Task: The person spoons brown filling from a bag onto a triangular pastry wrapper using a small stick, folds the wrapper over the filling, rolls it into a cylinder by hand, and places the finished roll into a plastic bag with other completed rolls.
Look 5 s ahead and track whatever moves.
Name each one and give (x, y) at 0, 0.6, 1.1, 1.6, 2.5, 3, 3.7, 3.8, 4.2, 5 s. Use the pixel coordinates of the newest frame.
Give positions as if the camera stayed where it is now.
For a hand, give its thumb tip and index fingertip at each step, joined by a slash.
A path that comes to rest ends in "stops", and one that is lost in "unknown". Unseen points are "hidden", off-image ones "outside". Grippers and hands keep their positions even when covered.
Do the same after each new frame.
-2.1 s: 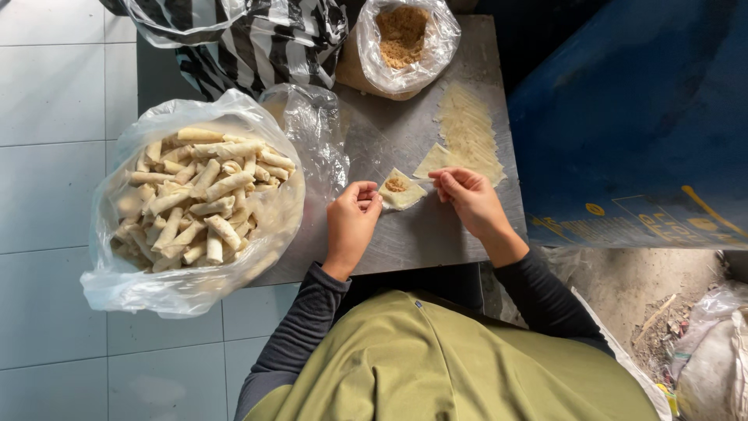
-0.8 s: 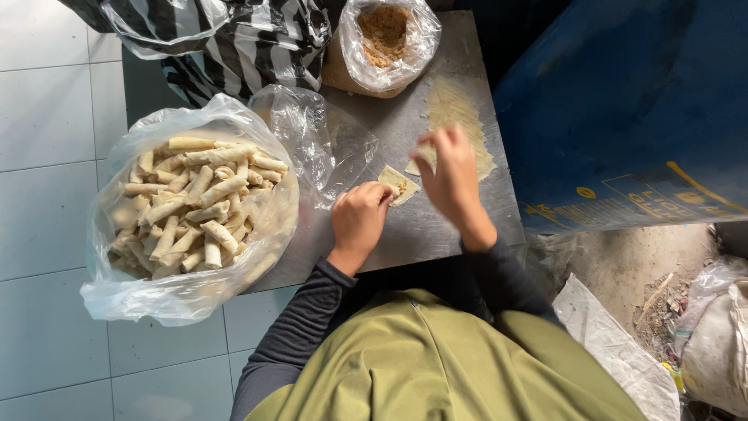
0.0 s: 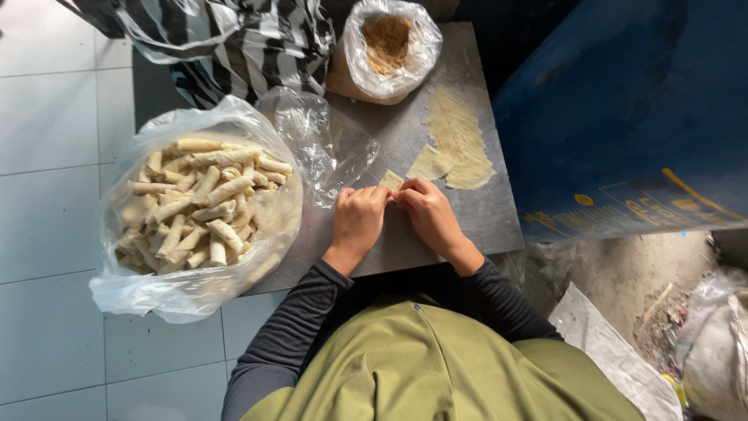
small white plastic spoon: (380, 61) hidden hidden hidden hidden (399, 69) (389, 43) (391, 48) (414, 55) (404, 192)
triangular pastry wrapper: (392, 184) (389, 179) (388, 178) (387, 182) (393, 165) hidden hidden hidden hidden hidden
triangular pastry wrapper: (429, 165) (429, 165) (429, 165) (429, 165) (429, 165) (429, 165) (408, 178) (410, 178) (403, 182) (399, 184)
left hand: (390, 199)/(387, 198) (384, 193)/(382, 193) (386, 188)/(383, 186) (387, 191)/(383, 188) (393, 167)/(383, 166) (191, 218)/(168, 216) (397, 182)/(386, 181) (397, 180)/(388, 177) (386, 185)/(379, 175) (376, 186)/(370, 175)
right hand: (399, 203)/(395, 195) (398, 194)/(396, 192) (397, 187)/(399, 182) (398, 189)/(398, 184) (413, 164)/(412, 161) (398, 79)/(397, 54) (402, 25)/(398, 29) (416, 24)/(409, 31) (458, 44)/(445, 50) (435, 199)/(427, 194)

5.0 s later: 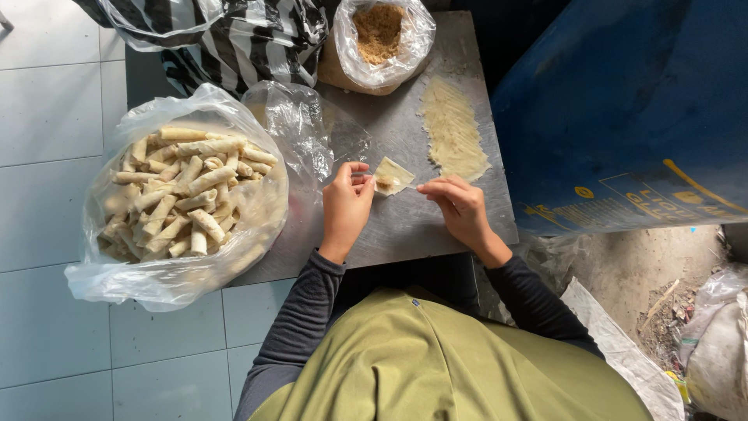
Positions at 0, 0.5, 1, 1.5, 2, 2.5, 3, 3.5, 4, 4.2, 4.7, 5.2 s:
small white plastic spoon: (400, 185) (431, 104) hidden hidden hidden hidden hidden hidden hidden hidden hidden hidden
triangular pastry wrapper: (393, 177) (394, 176) (396, 178) (393, 176) (389, 172) (389, 178) (387, 165) (389, 164) (388, 171) (390, 178) (388, 160) hidden
left hand: (372, 178)/(366, 167) (377, 179)/(374, 169) (385, 184)/(381, 171) (389, 182)/(384, 171) (388, 194)/(385, 184) (380, 173)/(382, 168) (385, 172)/(378, 170) (385, 168)/(376, 169) (386, 175)/(380, 174) (383, 175)/(374, 172) (396, 157)/(386, 151) (174, 153)/(134, 129)
right hand: (432, 193)/(423, 187) (474, 114)/(461, 108) (422, 146)/(423, 135) (409, 181)/(411, 176) (396, 193)/(392, 182) (393, 171)/(393, 167) (393, 175)/(397, 170) (393, 165)/(398, 162) (397, 172)/(399, 170) (397, 173)/(402, 163) (445, 120)/(447, 121) (476, 149)/(477, 148)

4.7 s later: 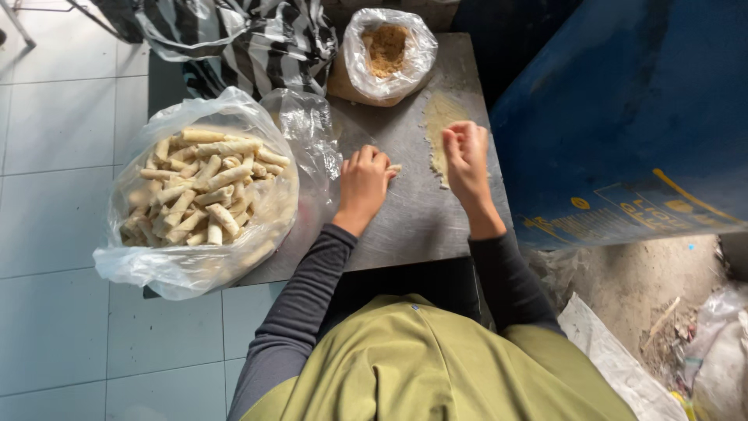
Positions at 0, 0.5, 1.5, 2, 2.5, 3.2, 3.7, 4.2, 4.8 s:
small white plastic spoon: hidden hidden hidden hidden hidden hidden (385, 51) (419, 100) (411, 189)
triangular pastry wrapper: hidden hidden (436, 172) (457, 163) (399, 179) (413, 178) stops
left hand: (399, 167)/(389, 162) (193, 154)/(160, 130) (430, 174)/(435, 166) (443, 173)/(441, 165) (388, 171)/(384, 167) (398, 182)/(393, 173) (396, 181)/(392, 176) (391, 184)/(385, 174) (391, 181)/(386, 170)
right hand: (445, 133)/(448, 135) (475, 160)/(476, 160) (444, 177)/(446, 172) (471, 149)/(472, 150) (402, 153)/(402, 146) (368, 49)/(369, 44) (393, 38)/(393, 34) (458, 94)/(451, 92) (431, 206)/(428, 198)

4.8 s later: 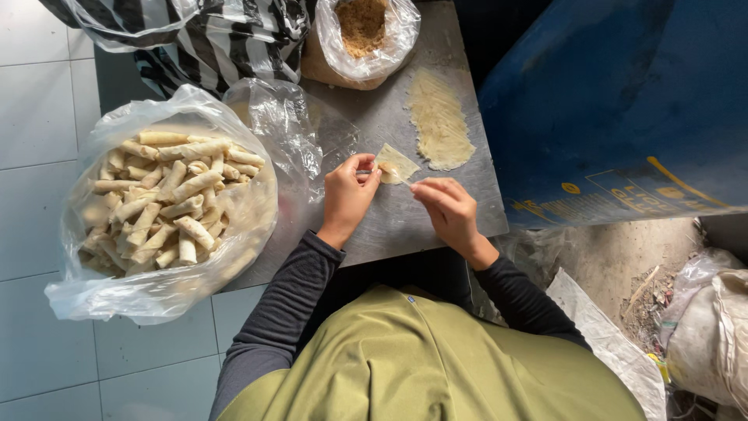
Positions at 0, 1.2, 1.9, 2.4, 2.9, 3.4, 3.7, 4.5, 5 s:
small white plastic spoon: (399, 178) (350, 33) stops
triangular pastry wrapper: (395, 165) (392, 162) (386, 155) (386, 154) (386, 151) (390, 134) hidden hidden hidden
triangular pastry wrapper: hidden hidden hidden hidden hidden hidden hidden (456, 131) (390, 164)
left hand: (378, 168)/(372, 157) (384, 176)/(385, 173) (384, 162)/(381, 160) (385, 160)/(381, 156) (383, 155)/(377, 154) (394, 130)/(382, 128) (179, 138)/(173, 151) (421, 148)/(420, 144) (375, 160)/(370, 156)
right hand: (420, 195)/(417, 187) (404, 174)/(406, 159) (390, 167)/(397, 161) (397, 161)/(398, 157) (396, 151)/(398, 149) (437, 122)/(440, 119) (459, 146)/(458, 142) (474, 113)/(471, 111) (436, 150)/(439, 138)

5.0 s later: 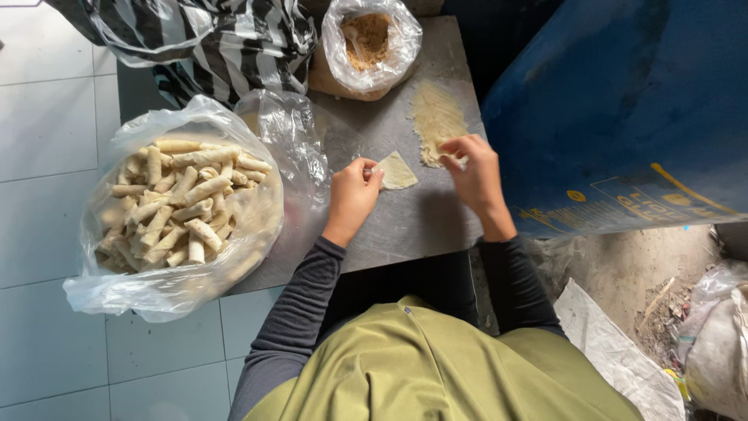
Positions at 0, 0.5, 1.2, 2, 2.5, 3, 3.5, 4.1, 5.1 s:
small white plastic spoon: (354, 47) (354, 47) (354, 47) (354, 47) (354, 47) (361, 57) hidden hidden (410, 140)
triangular pastry wrapper: (395, 173) (370, 173) (398, 173) (386, 173) (394, 175) (394, 176) stops
triangular pastry wrapper: hidden (441, 158) (439, 199) (441, 204) (436, 197) stops
left hand: (381, 169)/(375, 165) (430, 168)/(435, 145) (394, 183)/(383, 173) (418, 201)/(441, 177) (376, 184)/(367, 172) (383, 174)/(369, 169) (379, 176)/(371, 172) (377, 173)/(369, 167) (369, 182)/(362, 172)
right hand: (440, 160)/(443, 147) (458, 151)/(455, 149) (457, 162)/(459, 159) (448, 207)/(452, 184) (435, 105)/(439, 85) (372, 77)/(368, 54) (366, 52)/(366, 41) (359, 14)/(359, 11) (447, 127)/(437, 126)

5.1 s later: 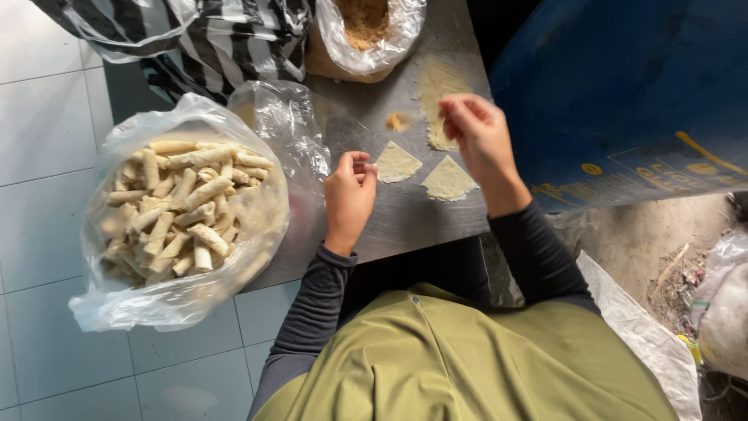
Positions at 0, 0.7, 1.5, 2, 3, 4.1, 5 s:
small white plastic spoon: (415, 119) (407, 169) (357, 20) (357, 20) (357, 20) hidden hidden
triangular pastry wrapper: (396, 164) (396, 159) (400, 157) (394, 147) (390, 141) hidden hidden
triangular pastry wrapper: (448, 180) (448, 180) (448, 180) (448, 180) (448, 180) (437, 182) (412, 170)
left hand: (374, 167)/(366, 156) (370, 159)/(370, 149) (394, 176)/(391, 170) (390, 163)/(386, 159) (390, 146)/(382, 143) (241, 136)/(225, 149) (406, 167)/(397, 160)
right hand: (453, 104)/(443, 103) (435, 186)/(425, 180) (418, 161)/(424, 156) (400, 162)/(394, 158) (397, 142)/(402, 138) (431, 181)/(438, 174) (375, 21)/(365, 16)

